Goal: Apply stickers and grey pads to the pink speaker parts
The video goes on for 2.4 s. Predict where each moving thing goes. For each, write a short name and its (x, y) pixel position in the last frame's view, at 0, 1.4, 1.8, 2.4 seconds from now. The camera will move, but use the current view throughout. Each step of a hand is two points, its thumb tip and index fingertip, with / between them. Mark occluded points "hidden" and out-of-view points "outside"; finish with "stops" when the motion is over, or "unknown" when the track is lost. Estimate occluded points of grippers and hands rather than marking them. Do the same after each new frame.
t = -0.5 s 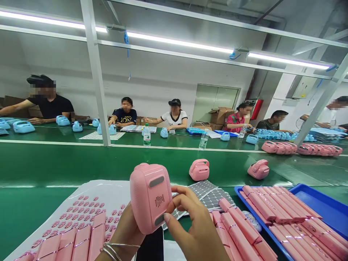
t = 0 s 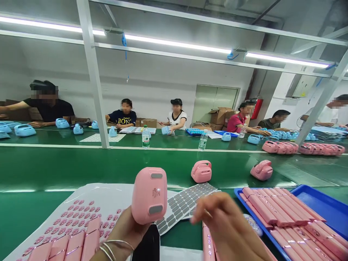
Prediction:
pink speaker with handle: (150, 195) (160, 169) stops
bunch of pink microphones: (70, 245) (70, 245) (70, 245) outside

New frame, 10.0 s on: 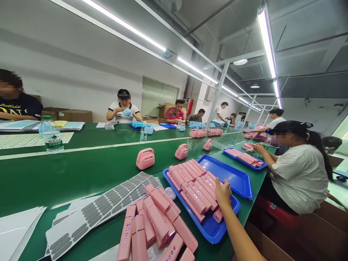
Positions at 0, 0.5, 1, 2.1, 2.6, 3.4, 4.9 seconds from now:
pink toy microphone: (219, 212) (218, 212) (219, 209) (217, 206) (217, 206) (221, 203) (223, 201)
right hand: (218, 179)/(223, 177) (225, 184)/(230, 183) (233, 205)/(221, 196) (223, 209)/(225, 205) (214, 214)/(223, 203) (224, 205)/(224, 199) (219, 228)/(205, 219)

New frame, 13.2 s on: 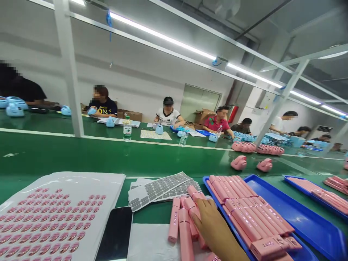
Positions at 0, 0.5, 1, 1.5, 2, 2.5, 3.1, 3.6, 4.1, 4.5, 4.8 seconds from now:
pink toy microphone: (197, 198) (193, 205) (84, 233) (51, 236) (49, 239) (55, 247) (52, 248) (50, 249) (60, 239) (68, 231) (52, 240)
pink toy microphone: (174, 220) (174, 220) (174, 220) hidden hidden hidden hidden hidden hidden (173, 209) (149, 209)
round pink sticker: hidden hidden hidden hidden (96, 199) (56, 215) (56, 217) (56, 217) hidden hidden hidden
right hand: (195, 212)/(193, 205) (188, 211)/(191, 193) (69, 239)/(87, 205) (99, 199)/(100, 183) (97, 195)/(105, 182) (69, 209)/(65, 198) (66, 211)/(69, 198) (67, 211)/(67, 203) (157, 201)/(154, 199) (178, 221)/(169, 207) (162, 207)/(158, 196)

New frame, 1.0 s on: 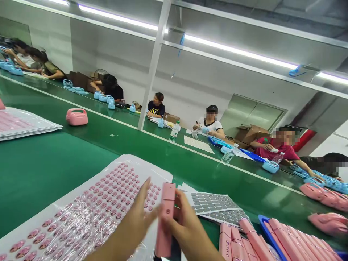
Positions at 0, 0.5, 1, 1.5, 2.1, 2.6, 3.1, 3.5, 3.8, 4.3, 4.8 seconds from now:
pink toy microphone: (166, 219) (132, 203) (134, 206) (134, 213) (133, 214) (133, 214) (137, 209) (140, 206) (138, 209) (136, 218) (133, 224)
pink toy microphone: (225, 241) hidden hidden hidden hidden hidden hidden (225, 237) (209, 225) (129, 194) (135, 199)
round pink sticker: hidden hidden (153, 187) (141, 191) (140, 192) (140, 192) hidden hidden hidden hidden hidden
left hand: (155, 197)/(162, 192) (132, 184)/(138, 194) (134, 185)/(143, 198) (137, 186)/(142, 192) stops
right hand: (162, 219)/(164, 195) (155, 189)/(156, 175) (153, 184)/(160, 175) (146, 190)/(147, 180) (144, 190)/(148, 181) (145, 191)/(147, 185) (204, 217)/(201, 213) (227, 254)/(214, 230) (217, 229)/(211, 213) (158, 187)/(160, 174) (158, 190)/(163, 178)

